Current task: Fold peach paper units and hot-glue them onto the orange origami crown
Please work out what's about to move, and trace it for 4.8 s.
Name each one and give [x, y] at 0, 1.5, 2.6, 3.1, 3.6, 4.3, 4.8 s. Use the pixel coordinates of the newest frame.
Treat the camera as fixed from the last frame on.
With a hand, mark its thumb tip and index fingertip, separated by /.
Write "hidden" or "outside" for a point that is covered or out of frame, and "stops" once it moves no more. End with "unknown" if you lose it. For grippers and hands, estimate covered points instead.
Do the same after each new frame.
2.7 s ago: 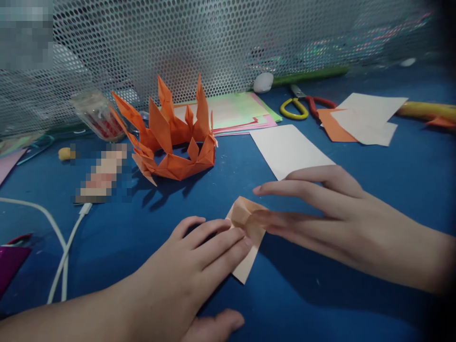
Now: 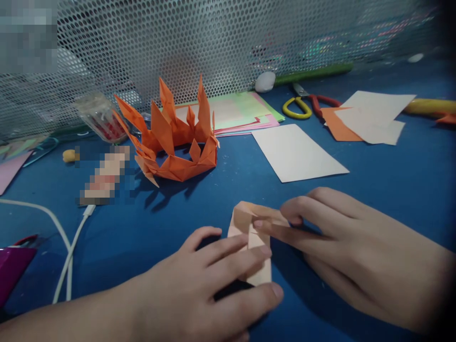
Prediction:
peach folded origami paper: [253, 240] [258, 261] [257, 260] [257, 261] [256, 262] [265, 267] [266, 265]
left hand: [243, 317]/[276, 290] [236, 282]/[258, 241] [241, 279]/[244, 246] [240, 280]/[244, 247] [244, 282]/[245, 248] [232, 286]/[246, 247] [233, 286]/[248, 252]

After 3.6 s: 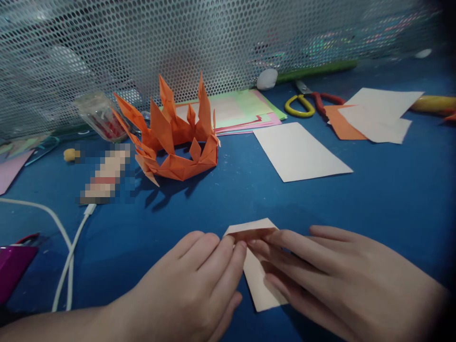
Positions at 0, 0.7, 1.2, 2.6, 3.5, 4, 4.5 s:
peach folded origami paper: [256, 263] [266, 268] [267, 267] [263, 311] [265, 312] [270, 317] [248, 267]
left hand: [245, 284]/[246, 248] [233, 288]/[247, 248] [234, 288]/[248, 253] [248, 275]/[240, 297] [253, 298]/[226, 300] [243, 288]/[233, 288] [230, 257]/[225, 281]

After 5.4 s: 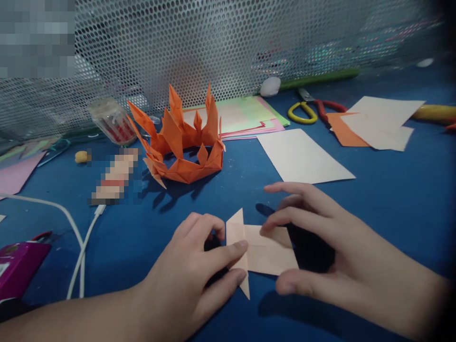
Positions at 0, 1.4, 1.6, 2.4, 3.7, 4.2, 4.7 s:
peach folded origami paper: [259, 250] [257, 242] [258, 243] [260, 237] [263, 240] [268, 247] [259, 240]
left hand: [239, 263]/[250, 253] [247, 279]/[256, 251] [248, 279]/[258, 251] [247, 284]/[265, 259] [265, 321]/[268, 277] [253, 293]/[273, 237] [247, 271]/[264, 240]
right hand: [267, 274]/[265, 235] [306, 272]/[269, 266] [302, 281]/[268, 265] [300, 277]/[267, 261] [308, 282]/[267, 267] [313, 275]/[272, 268] [304, 272]/[264, 260]

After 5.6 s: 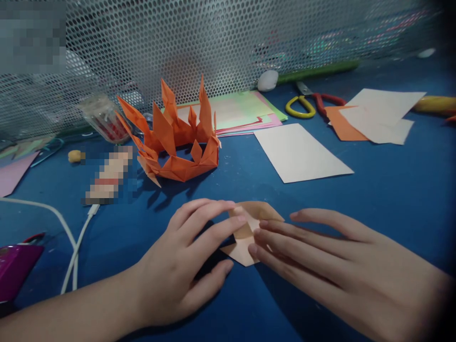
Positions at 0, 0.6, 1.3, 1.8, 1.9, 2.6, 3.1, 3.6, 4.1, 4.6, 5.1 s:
peach folded origami paper: [249, 233] [247, 232] [247, 233] [249, 235] [249, 235] [252, 235] [249, 235] [249, 235] [249, 233] [252, 238] [252, 244]
left hand: [219, 251]/[244, 223] [222, 253]/[242, 237] [218, 248]/[240, 233] [221, 251]/[245, 231] [222, 254]/[242, 239] [239, 268]/[245, 254] [235, 272]/[242, 256] [235, 272]/[245, 250] [234, 276]/[249, 248] [226, 257]/[238, 249] [231, 260]/[239, 250]
right hand: [298, 275]/[253, 253] [288, 254]/[252, 254] [286, 250]/[252, 251] [277, 255]/[248, 251] [279, 253]/[248, 250] [288, 266]/[249, 255] [287, 249]/[248, 252] [284, 256]/[249, 251] [286, 247]/[255, 246] [271, 231]/[264, 226] [273, 230]/[258, 238]

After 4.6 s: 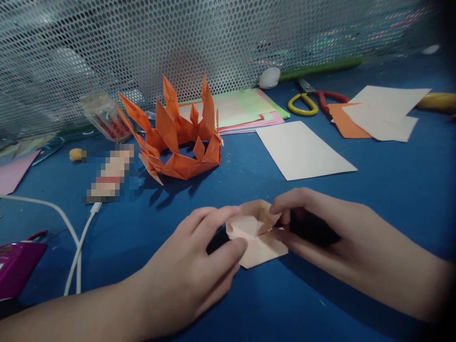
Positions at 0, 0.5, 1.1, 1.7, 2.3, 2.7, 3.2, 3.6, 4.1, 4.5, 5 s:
peach folded origami paper: [256, 235] [257, 240] [259, 246] [264, 257] [275, 261] [275, 261] [271, 257] [273, 257] [275, 258] [278, 261] [262, 277]
left hand: [231, 253]/[242, 246] [236, 256]/[243, 247] [233, 246]/[236, 256] [236, 251]/[246, 231] [245, 264]/[253, 248] [243, 266]/[253, 250] [246, 266]/[268, 253] [250, 263]/[250, 246] [250, 265]/[253, 249] [248, 265]/[251, 255] [250, 261]/[254, 276]
right hand: [276, 228]/[268, 223] [277, 226]/[263, 235] [275, 240]/[249, 225] [279, 228]/[262, 236] [286, 228]/[250, 220] [286, 231]/[258, 239] [301, 258]/[279, 265] [327, 285]/[279, 262] [327, 293]/[276, 251] unknown

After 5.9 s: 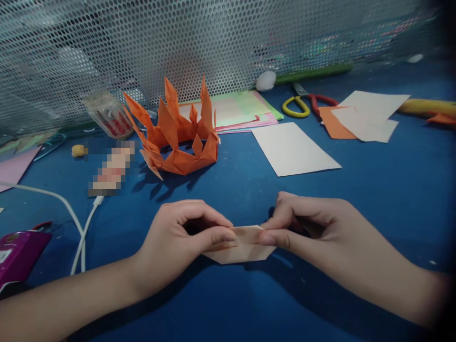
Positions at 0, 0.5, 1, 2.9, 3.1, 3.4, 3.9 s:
peach folded origami paper: [244, 244] [248, 240] [244, 225] [242, 224] [243, 224] [240, 219] [240, 219]
left hand: [236, 231]/[231, 238] [222, 251]/[237, 244] [217, 242]/[228, 239] [239, 246]/[230, 247] [241, 245]/[230, 250] [235, 228]/[227, 241] [228, 221]/[221, 237]
right hand: [250, 229]/[268, 249] [284, 245]/[276, 261] [292, 230]/[267, 242] [261, 237]/[259, 248] [262, 238]/[258, 249] [257, 220]/[255, 236] [255, 218]/[265, 237]

